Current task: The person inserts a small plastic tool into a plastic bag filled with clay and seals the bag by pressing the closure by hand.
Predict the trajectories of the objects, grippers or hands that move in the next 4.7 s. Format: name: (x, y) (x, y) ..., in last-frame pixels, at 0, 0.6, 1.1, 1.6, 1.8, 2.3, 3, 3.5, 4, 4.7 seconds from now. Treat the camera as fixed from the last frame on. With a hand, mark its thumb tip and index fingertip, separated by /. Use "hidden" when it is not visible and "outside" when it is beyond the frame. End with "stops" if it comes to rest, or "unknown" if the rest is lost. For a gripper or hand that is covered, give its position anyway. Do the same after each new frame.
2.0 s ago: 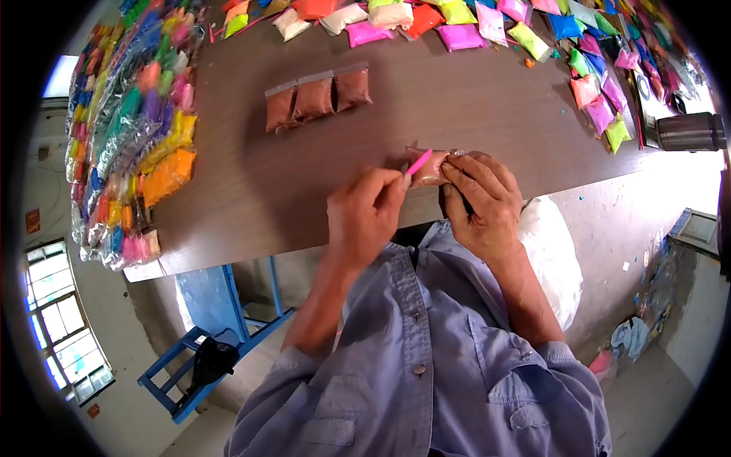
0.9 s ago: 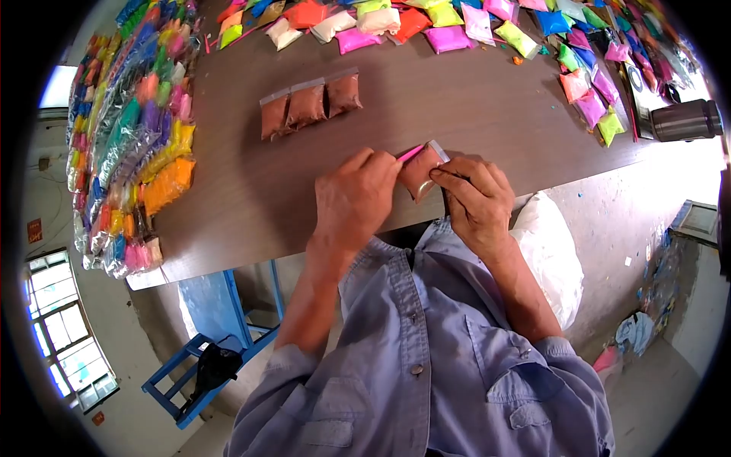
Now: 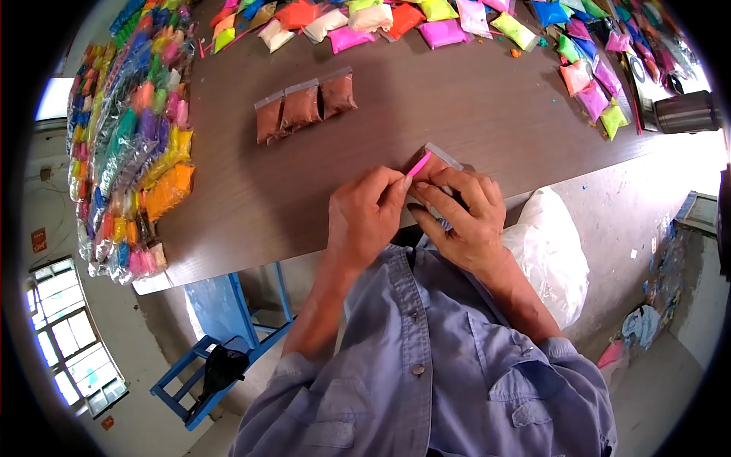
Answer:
pink plastic tool: (418, 165) (430, 149) (439, 151) (416, 148) (432, 171) (427, 167) (409, 167) (330, 166) (205, 162) (223, 148)
small bag of reddish-brown clay: (433, 170) (430, 177) (431, 180) (428, 181) (429, 183) (425, 184) (425, 182) (423, 184) (416, 182) (412, 177)
left hand: (406, 179)/(400, 182) (409, 152)/(406, 151) (417, 151)/(410, 151) (399, 154)/(393, 153) (412, 174)/(406, 174) (409, 177)/(404, 176) (389, 177)/(382, 177) (320, 183)/(315, 186) (209, 176)/(213, 182) (222, 162)/(225, 168)
right hand: (425, 208)/(423, 190) (439, 207)/(432, 192) (440, 203)/(438, 194) (442, 204)/(438, 198) (440, 205)/(436, 197) (438, 205)/(434, 197) (437, 204)/(433, 196) (434, 213)/(436, 176) (410, 228)/(418, 177) (419, 221)/(415, 170)

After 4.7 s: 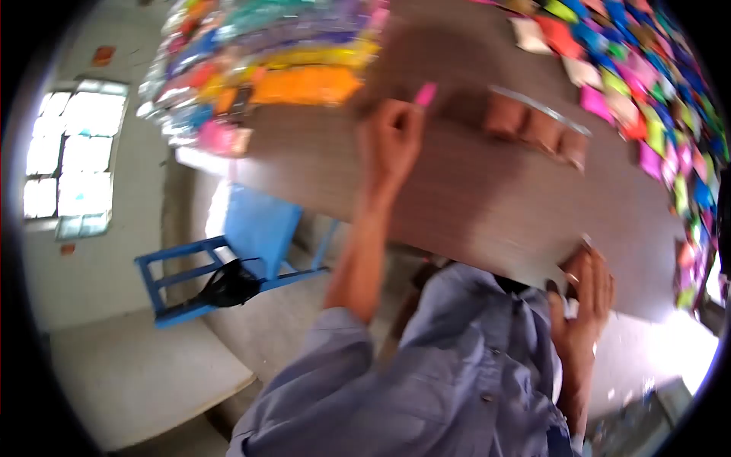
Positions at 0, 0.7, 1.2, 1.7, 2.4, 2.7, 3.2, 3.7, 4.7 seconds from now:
right hand: (557, 293)/(585, 257) (561, 300)/(593, 261) (560, 293)/(587, 257) (564, 293)/(593, 256) (573, 290)/(599, 256) (571, 292)/(594, 258) (573, 291)/(595, 259) stops

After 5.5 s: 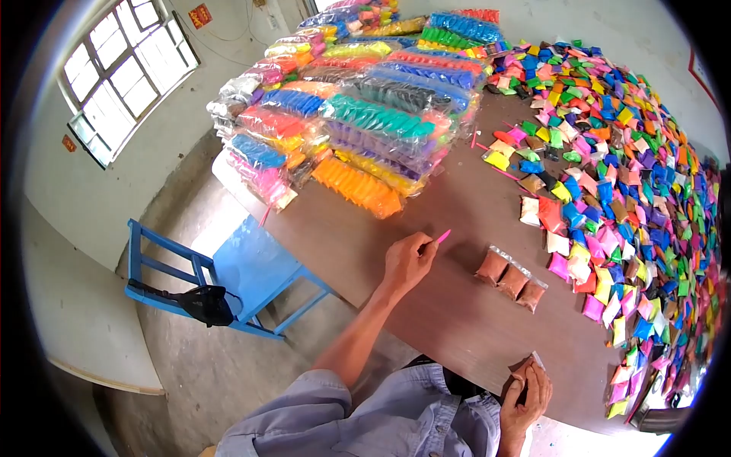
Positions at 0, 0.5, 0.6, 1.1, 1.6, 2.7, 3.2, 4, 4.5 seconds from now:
right hand: (520, 383)/(530, 369) (521, 383)/(529, 369) (521, 382)/(530, 370) (521, 383)/(529, 370) (522, 383)/(529, 371) (515, 386)/(530, 369) (513, 390)/(537, 367) (505, 390)/(530, 371) (503, 388)/(530, 369)

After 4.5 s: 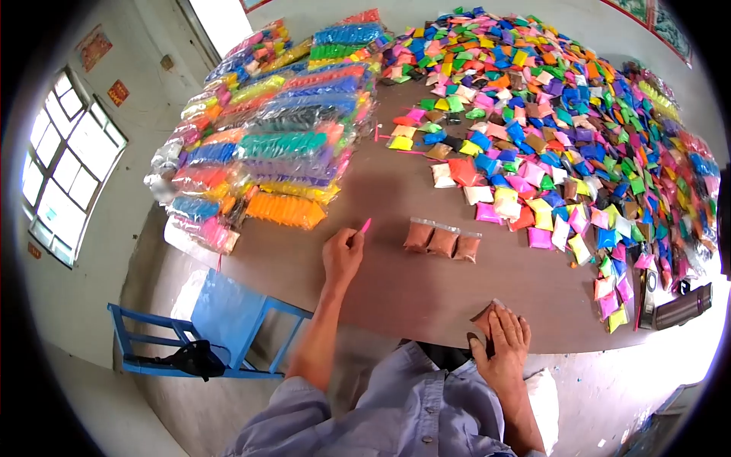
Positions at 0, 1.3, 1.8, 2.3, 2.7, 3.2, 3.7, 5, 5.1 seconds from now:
small bag of reddish-brown clay: (489, 319) (495, 317) (501, 306) (501, 305) (499, 304) (493, 306) stops
right hand: (475, 341)/(492, 314) (485, 341)/(493, 319) (489, 337)/(500, 309) (491, 331)/(501, 304) (490, 326)/(501, 300) (485, 325)/(497, 303) stops

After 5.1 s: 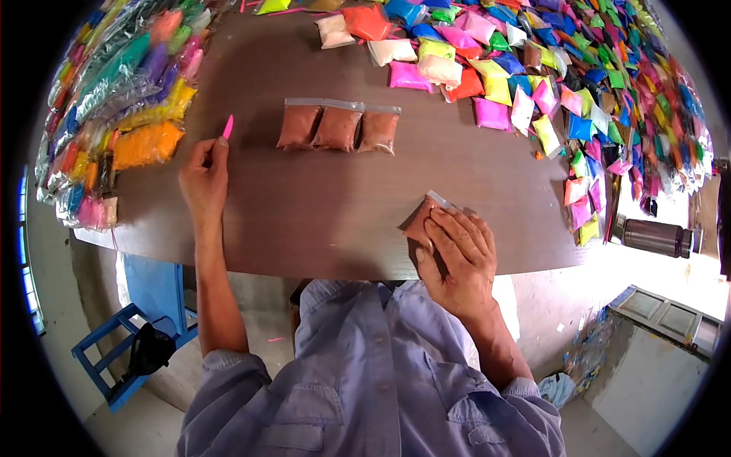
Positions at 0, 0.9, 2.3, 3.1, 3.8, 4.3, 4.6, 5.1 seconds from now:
small bag of reddish-brown clay: (427, 221) (428, 222) (424, 222) (418, 164) (385, 127) stops
right hand: (423, 249)/(431, 224) (425, 250)/(430, 225) (412, 246)/(427, 213) (414, 190)/(415, 161) (377, 149)/(373, 117) (411, 172)/(427, 131) (462, 205)/(475, 184) (464, 206)/(476, 186)

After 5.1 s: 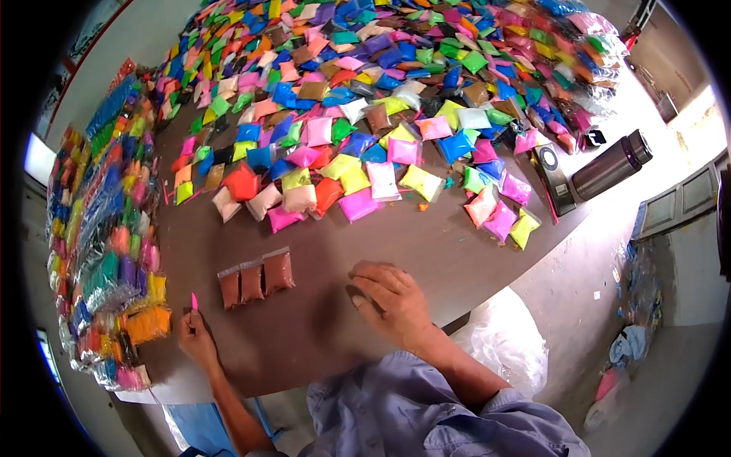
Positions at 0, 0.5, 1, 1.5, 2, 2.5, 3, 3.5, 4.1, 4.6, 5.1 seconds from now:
pink plastic tool: (194, 302) (194, 303) (192, 304) (192, 310) (193, 304) (194, 302) (235, 306) (445, 314) (451, 311) (455, 308) (454, 306)
small bag of brown clay: hidden hidden hidden (434, 80) (447, 105) (429, 249) (451, 311) (457, 317) stops
left hand: (193, 311)/(196, 317) (191, 311)/(192, 316) (191, 313)/(193, 317) (190, 319)/(194, 324) (191, 313)/(194, 319) (192, 310)/(195, 314) (235, 321)/(235, 319) (428, 322)/(430, 318) (428, 320)/(437, 315) (434, 317)/(440, 314) (436, 315)/(441, 312)
right hand: (361, 297)/(357, 279) (365, 297)/(363, 277) (443, 111)/(441, 106) (437, 82)/(437, 76) (453, 111)/(455, 122) (432, 255)/(424, 251) (457, 314)/(450, 313) (461, 318)/(459, 320) (458, 311)/(458, 329) (458, 312)/(456, 328) (456, 313)/(452, 326)

